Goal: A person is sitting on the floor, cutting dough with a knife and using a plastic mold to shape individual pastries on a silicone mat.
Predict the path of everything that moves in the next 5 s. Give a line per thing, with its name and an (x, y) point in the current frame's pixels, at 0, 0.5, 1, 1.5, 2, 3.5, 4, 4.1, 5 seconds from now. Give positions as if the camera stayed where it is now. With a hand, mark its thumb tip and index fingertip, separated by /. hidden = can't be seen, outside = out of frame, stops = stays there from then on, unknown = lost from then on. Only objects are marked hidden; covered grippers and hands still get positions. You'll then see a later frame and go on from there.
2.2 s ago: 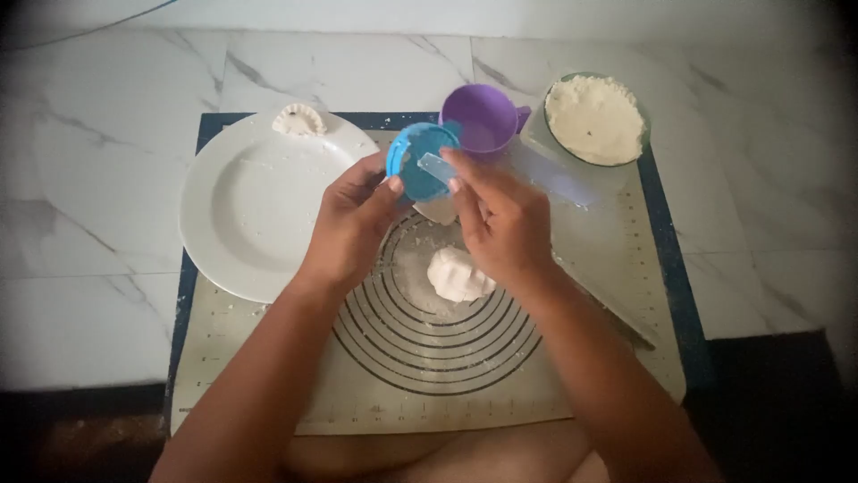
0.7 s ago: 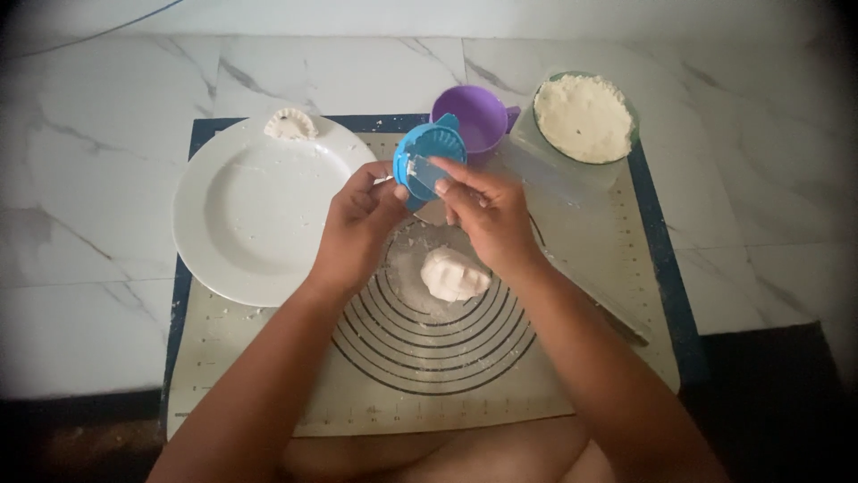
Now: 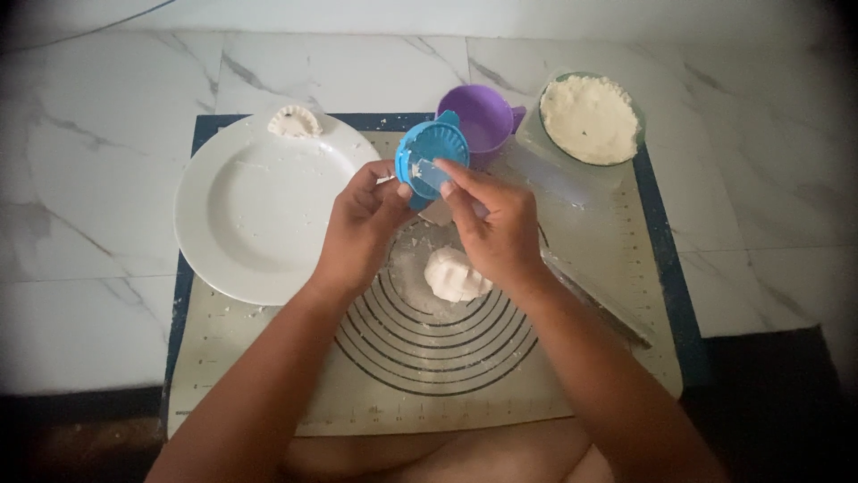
blue plastic pastry mold: (432, 158) (431, 163) (436, 165) (433, 174) (436, 163) (430, 162) (400, 138) (401, 136) (396, 188)
clear plastic knife: (433, 176) (430, 177) (438, 169) (432, 175) (439, 177) (429, 186) (442, 210) (443, 222) (466, 234)
left hand: (405, 186)/(412, 168) (406, 188)/(411, 171) (409, 190)/(416, 172) (414, 197)/(416, 182) (408, 189)/(413, 172) (404, 193)/(409, 181) (376, 170)/(379, 153) (376, 169)/(381, 152) (360, 205)/(372, 185)
right hand: (450, 186)/(437, 163) (443, 191)/(434, 166) (455, 184)/(445, 157) (447, 189)/(434, 164) (451, 191)/(441, 169) (445, 197)/(435, 175) (449, 210)/(441, 201) (447, 225)/(444, 218) (471, 254)/(469, 232)

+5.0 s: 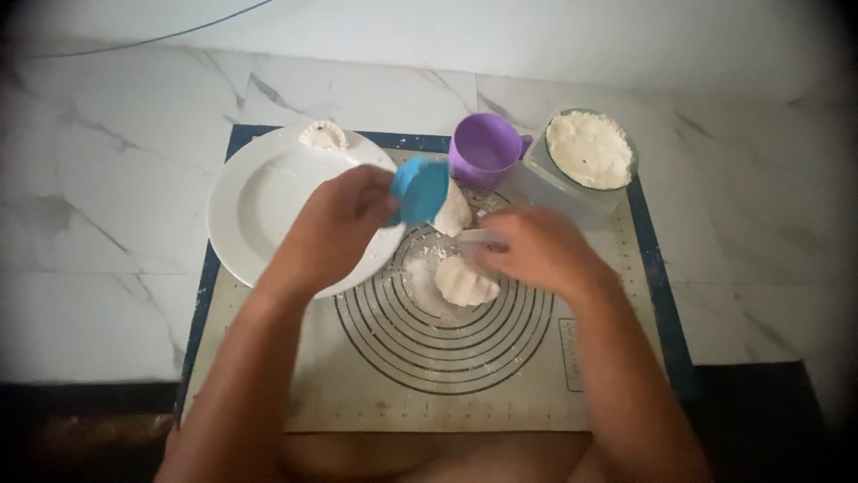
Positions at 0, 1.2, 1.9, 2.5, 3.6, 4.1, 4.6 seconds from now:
blue plastic pastry mold: (420, 192) (350, 342) stops
clear plastic knife: (480, 237) (611, 285) stops
white dough ball: (465, 282) (424, 251) (438, 232) (418, 243) (458, 256) (424, 264) (479, 255)
left hand: (390, 203)/(400, 186) (335, 187)/(333, 173) (310, 164)/(313, 153) (319, 167)/(324, 158) stops
right hand: (484, 256)/(481, 238) (425, 272)/(417, 240) (431, 246)/(441, 214) (418, 260)/(414, 231) (451, 263)/(463, 246) (421, 273)/(422, 256) (497, 211)/(464, 202)

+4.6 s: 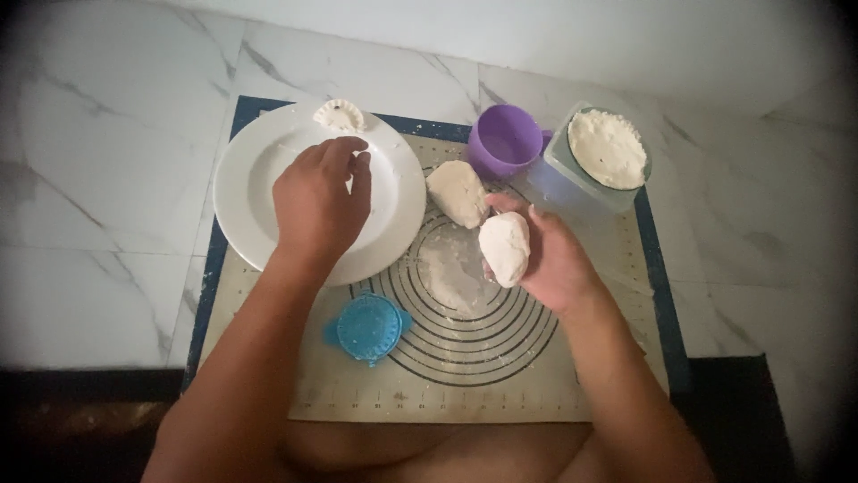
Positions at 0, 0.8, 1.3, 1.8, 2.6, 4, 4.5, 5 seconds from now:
white dough ball: (504, 248) (510, 201) (510, 236) (520, 231) (515, 236) (513, 220) (510, 222) (516, 229)
left hand: (352, 156)/(358, 148) (354, 165)/(358, 156) (356, 165)/(363, 155) (357, 168)/(364, 158) (310, 147)/(316, 128) (363, 151)/(369, 127) (484, 170)/(494, 144) (497, 206)/(502, 177)
right hand: (529, 206)/(490, 195) (536, 172)/(506, 159) (507, 197)/(501, 203) (517, 191)/(513, 198) (516, 196)/(508, 202) (542, 180)/(512, 172) (519, 181)/(502, 183) (515, 197)/(516, 203)

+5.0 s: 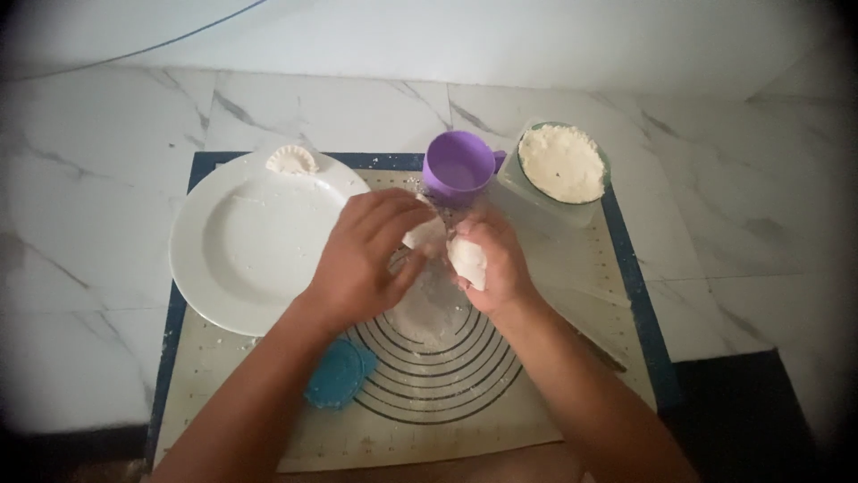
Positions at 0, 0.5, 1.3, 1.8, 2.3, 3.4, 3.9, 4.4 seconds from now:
white dough ball: (468, 259) (448, 258) (441, 232) (436, 232) (456, 238) (494, 230) (483, 216) (495, 228)
small white dough piece: hidden hidden hidden hidden (422, 233) (423, 274) (414, 272) (414, 272)
left hand: (433, 243)/(435, 214) (430, 281)/(459, 219) (440, 259)/(439, 204) (433, 257)/(432, 207) (432, 255)/(434, 215) (402, 287)/(435, 262) (415, 277)/(431, 249) (410, 240)/(416, 219)
right hand: (464, 226)/(466, 232) (452, 256)/(446, 213) (439, 244)/(442, 208) (436, 245)/(437, 214) (448, 245)/(445, 220) (498, 193)/(491, 210) (507, 184)/(482, 188) (509, 181)/(488, 201)

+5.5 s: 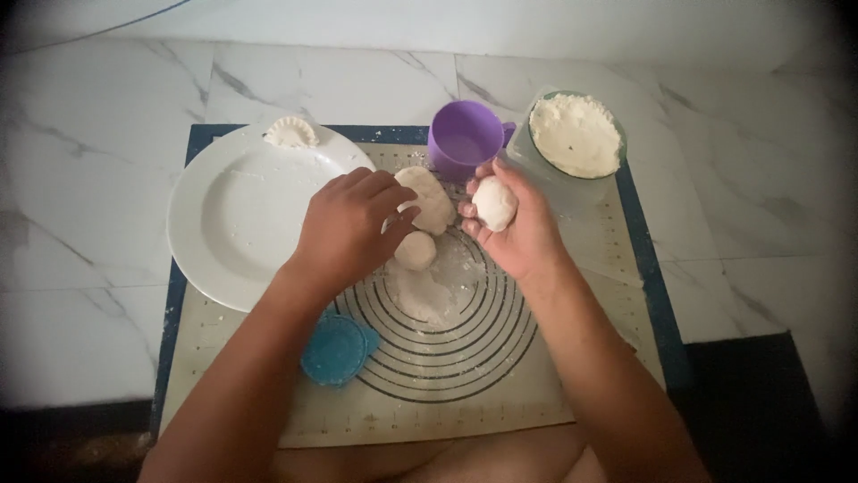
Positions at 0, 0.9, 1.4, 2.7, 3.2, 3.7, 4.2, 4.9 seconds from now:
white dough ball: (493, 203) (495, 192) (495, 222) (490, 223) (510, 189) (457, 135) (482, 76) (486, 116)
left hand: (412, 209)/(413, 196) (412, 206)/(413, 196) (396, 190)/(402, 187) (399, 205)/(405, 205) (394, 197)/(398, 196) (379, 197)/(385, 193) (377, 195)/(377, 195) (380, 194)/(384, 189)
right hand: (499, 159)/(484, 170) (506, 165)/(489, 159) (504, 173)/(490, 203) (484, 196)/(489, 198) (534, 172)/(520, 155) (464, 145)/(457, 126) (484, 103)/(483, 50) (487, 120)/(507, 85)

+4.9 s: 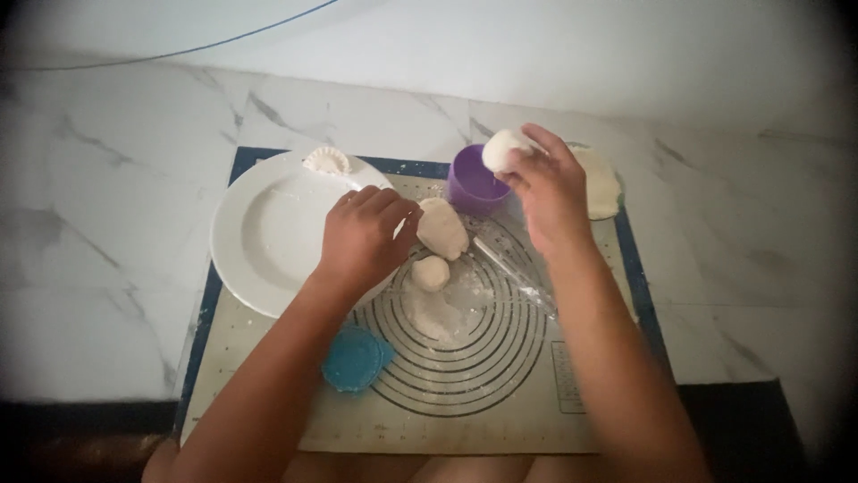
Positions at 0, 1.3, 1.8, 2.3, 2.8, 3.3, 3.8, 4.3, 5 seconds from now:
white dough ball: (505, 152) (480, 221) (491, 245) (475, 221) (486, 242) (490, 248) (471, 216) (484, 237) (479, 219)
right hand: (508, 155)/(525, 126) (491, 194)/(475, 197) (504, 189)/(504, 236) (487, 191)/(473, 186) (492, 197)/(488, 226) (493, 196)/(494, 235) (490, 199)/(477, 187) (499, 193)/(483, 213) (492, 190)/(478, 188)

